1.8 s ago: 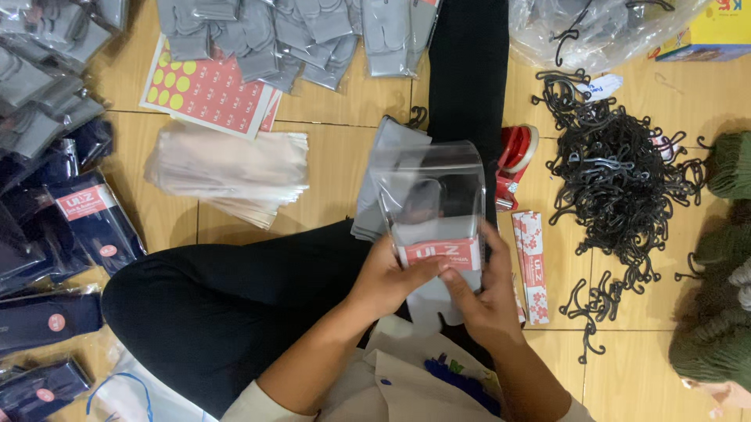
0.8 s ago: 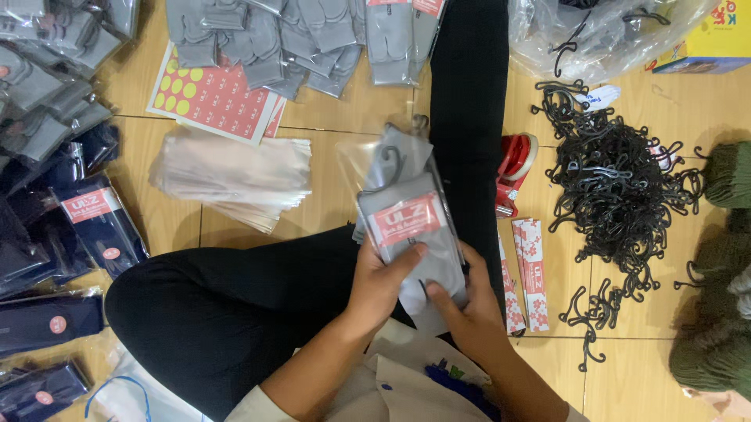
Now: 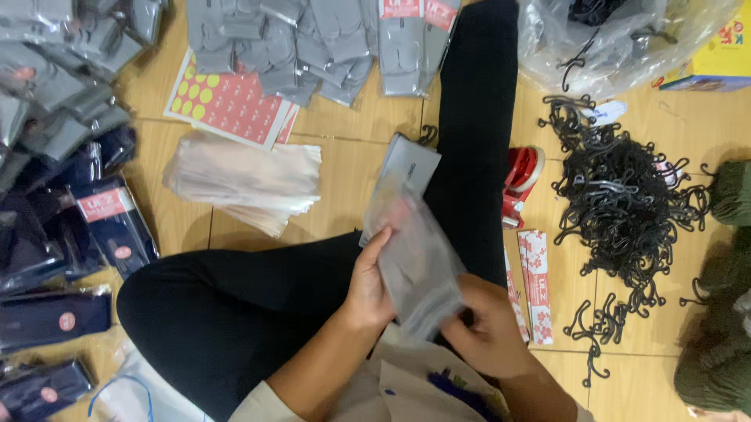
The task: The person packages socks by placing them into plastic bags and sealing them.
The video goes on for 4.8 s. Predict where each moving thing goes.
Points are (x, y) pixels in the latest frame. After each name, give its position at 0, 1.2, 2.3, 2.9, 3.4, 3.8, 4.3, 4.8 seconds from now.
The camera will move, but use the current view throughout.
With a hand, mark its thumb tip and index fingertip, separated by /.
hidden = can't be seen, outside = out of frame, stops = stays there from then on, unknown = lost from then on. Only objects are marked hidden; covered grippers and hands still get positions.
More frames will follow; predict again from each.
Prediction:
grey sock pair with hook and pink label: (413, 264) (426, 264) (455, 297) (447, 293) (442, 230) (403, 24) stops
clear plastic bag: (413, 264) (426, 260) (455, 289) (446, 287) (443, 224) (403, 24) stops
grey sock pair with hook: (405, 173) (405, 173) (405, 173) (405, 173) (405, 173) (404, 190) (440, 225) (463, 285)
left hand: (391, 230)/(408, 216) (393, 222)/(425, 224) (450, 250)/(460, 237) (435, 245)/(445, 234) (434, 224)/(450, 198) (363, 156)/(354, 125) (442, 239)/(433, 165) (461, 241)/(446, 209)
right hand: (447, 326)/(444, 336) (457, 373)/(451, 353) (521, 234)/(510, 238) (503, 230)/(500, 233) (468, 235)/(485, 195) (434, 154)/(438, 144) (450, 239)/(458, 213) (509, 299)/(514, 297)

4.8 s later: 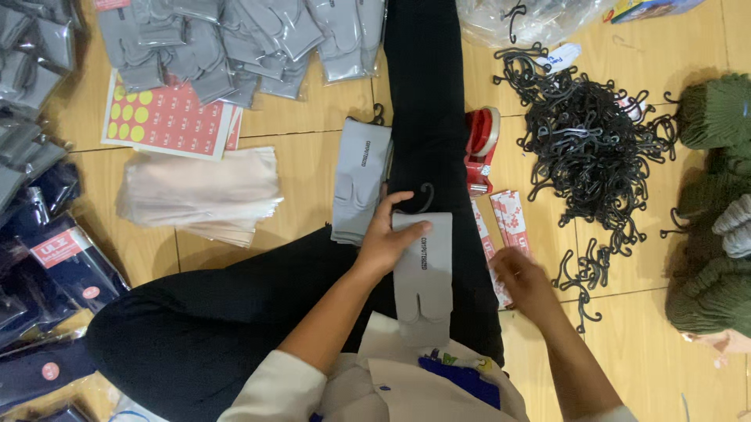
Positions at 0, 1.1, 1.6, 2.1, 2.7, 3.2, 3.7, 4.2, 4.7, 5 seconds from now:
grey sock pair with hook: (422, 270) (433, 277) (432, 262) (439, 271) (437, 269) (427, 272) (420, 272) (423, 271) (445, 262) (448, 256)
pink floral paper label: (512, 229) (419, 246) (406, 235) (423, 242) (435, 249) (418, 248) (375, 267) (378, 295) (423, 227) (428, 231)
left hand: (426, 221)/(408, 190) (431, 258)/(417, 236) (435, 245)/(417, 228) (407, 234)/(404, 230) (440, 267)/(437, 251) (423, 276)/(435, 268) (430, 276)/(441, 284) (368, 254)/(372, 209) (223, 209)/(201, 220) (210, 191)/(204, 193)
right hand: (491, 267)/(496, 264) (460, 242)/(458, 219) (452, 254)/(482, 219) (461, 252)/(487, 213) (449, 262)/(488, 215) (482, 186)/(481, 187) (474, 224)/(458, 210) (478, 267)/(473, 248) (468, 221)/(469, 219) (477, 225)/(475, 208)

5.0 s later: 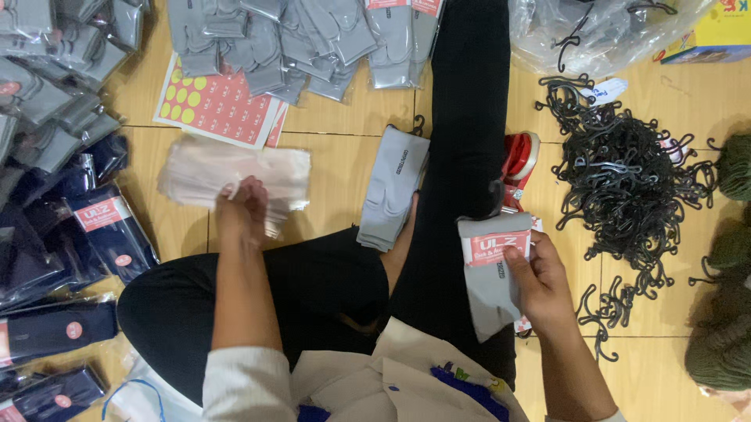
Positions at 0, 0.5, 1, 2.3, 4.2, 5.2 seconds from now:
grey sock pair with hook: (494, 274) (451, 298) (443, 292) (417, 246) (423, 265) (460, 296)
pink floral paper label: (498, 247) (437, 279) (440, 266) (405, 209) (427, 305) (469, 339)
clear plastic bag: (235, 182) (357, 211) (400, 208) (408, 231) (422, 260) (461, 292)
left hand: (247, 180)/(241, 180) (331, 195)/(320, 195) (428, 238)/(417, 206) (425, 253)/(415, 233) (388, 221)/(416, 223) (445, 246)/(455, 231)
right hand: (510, 247)/(510, 230) (454, 295)/(449, 245) (451, 266)/(480, 213) (441, 289)/(460, 233) (449, 368)/(437, 357) (495, 232)/(474, 247)

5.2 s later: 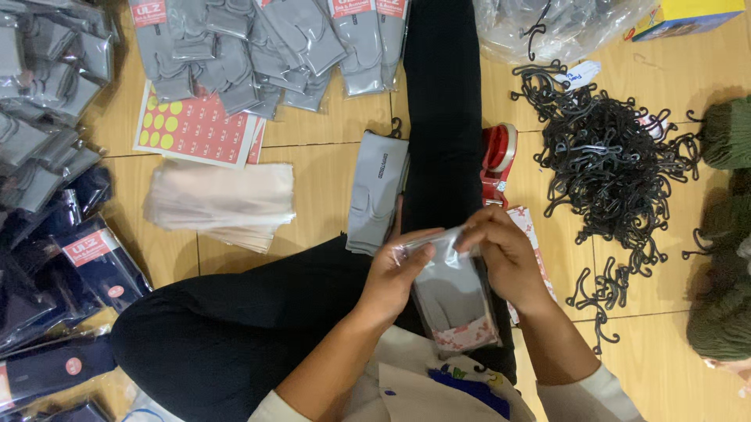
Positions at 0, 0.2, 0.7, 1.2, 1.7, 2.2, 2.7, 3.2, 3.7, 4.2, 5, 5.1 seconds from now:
grey sock pair with hook: (449, 293) (443, 287) (436, 282) (411, 248) (341, 47) stops
pink floral paper label: (464, 335) (461, 327) (458, 319) (401, 177) (334, 9) stops
clear plastic bag: (448, 290) (440, 284) (433, 279) (409, 245) (341, 47) stops
grey sock pair with hook: (377, 190) (377, 190) (377, 190) (377, 190) (378, 189) (407, 255) (433, 277) (439, 285) (440, 281) (442, 275) (451, 273) (450, 277)
pink floral paper label: (507, 264) (507, 264) (507, 264) (507, 264) (507, 264) (507, 264) (527, 250) (529, 263) (433, 253) (424, 254) (450, 261) (451, 261)
left hand: (429, 246)/(438, 229) (415, 240)/(420, 226) (407, 238)/(410, 223) (392, 266)/(379, 216) (338, 227)/(321, 198) (411, 256)/(391, 204) (430, 228)/(417, 213) (444, 258)/(427, 232) (438, 266)/(429, 246) (435, 258)/(433, 249) (437, 260)/(423, 223) (443, 266)/(438, 239)
right hand: (477, 226)/(458, 243) (494, 198)/(500, 186) (492, 212)/(493, 213) (432, 241)/(423, 209) (396, 148)/(408, 133) (419, 267)/(429, 230) (522, 272)/(537, 268) (553, 267)/(558, 270) (467, 253)/(467, 224) (451, 261)/(484, 228) (459, 266)/(499, 227) (458, 267)/(502, 225)

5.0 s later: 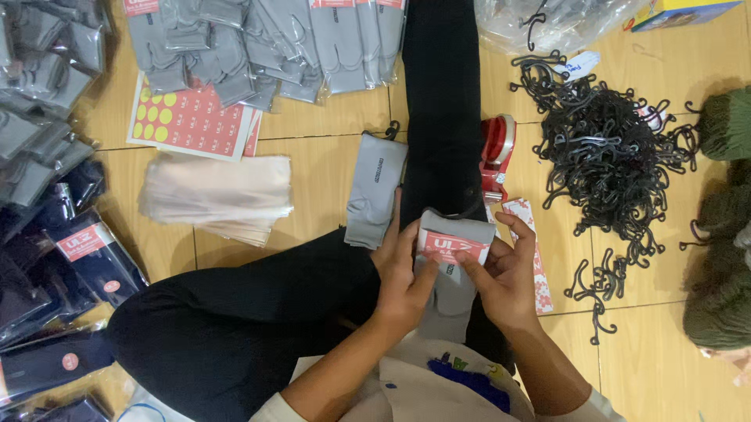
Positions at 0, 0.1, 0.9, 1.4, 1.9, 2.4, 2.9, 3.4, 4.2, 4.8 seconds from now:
grey sock pair with hook: (452, 264) (450, 269) (443, 269) (441, 273) (536, 276) (481, 255) (441, 293) (434, 281) (429, 281) (411, 259)
pink floral paper label: (453, 250) (453, 251) (445, 252) (438, 267) (526, 238) (472, 229) (415, 287) (416, 267) (422, 270) (402, 247)
clear plastic bag: (217, 188) (217, 188) (217, 188) (217, 188) (219, 189) (224, 198) (328, 207) (374, 208) (396, 216) (395, 225)
left hand: (437, 251)/(423, 214) (443, 258)/(438, 230) (443, 271)/(441, 263) (435, 280)/(442, 275) (247, 190)/(210, 194) (229, 194)/(222, 195) (329, 200)/(317, 199) (399, 224)/(391, 195) (425, 248)/(411, 193) (413, 240)/(396, 211)
right hand: (459, 258)/(499, 218) (458, 259)/(502, 217) (494, 204)/(493, 210) (474, 261)/(457, 218) (531, 244)/(520, 227) (491, 226)/(495, 201) (451, 281)/(442, 234) (442, 260)/(446, 218) (445, 262)/(471, 212) (424, 277)/(440, 230)

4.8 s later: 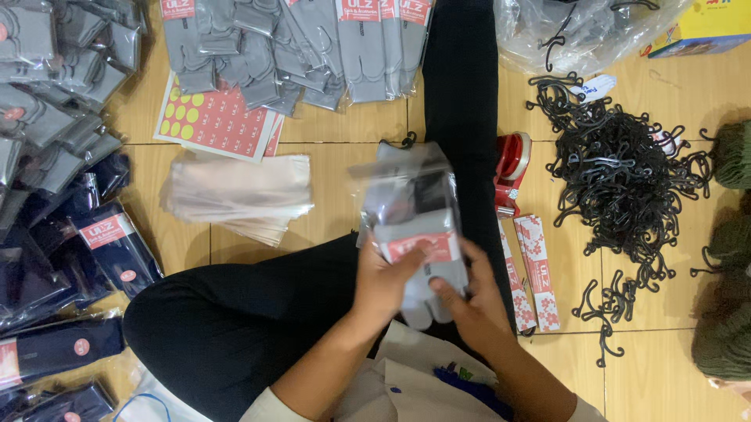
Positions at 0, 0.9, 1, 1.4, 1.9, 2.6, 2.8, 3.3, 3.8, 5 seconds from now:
grey sock pair with hook: (424, 265) (423, 282) (430, 282) (397, 273) (439, 272) (407, 257) (453, 275) (464, 292) (450, 287) (341, 16)
pink floral paper label: (421, 249) (394, 240) (391, 238) (378, 211) (437, 272) (413, 304) (454, 328) (462, 333) (462, 330) outside
clear plastic bag: (414, 229) (421, 280) (427, 284) (395, 275) (441, 269) (406, 256) (454, 268) (468, 285) (454, 280) (341, 13)
left hand: (427, 246)/(412, 217) (383, 235)/(407, 230) (379, 230)/(411, 214) (379, 227)/(393, 203) (449, 273)/(425, 212) (397, 229)/(401, 212) (451, 262)/(449, 237) (421, 230)/(437, 244) (429, 236)/(433, 220) (355, 117)/(338, 79)
right hand: (435, 283)/(452, 238) (432, 296)/(433, 306) (429, 300)/(432, 308) (446, 363)/(445, 359) (459, 247)/(458, 208) (428, 359)/(432, 343) (494, 234)/(494, 226) (506, 226)/(486, 248) (512, 204)/(519, 196) (459, 224)/(465, 194)

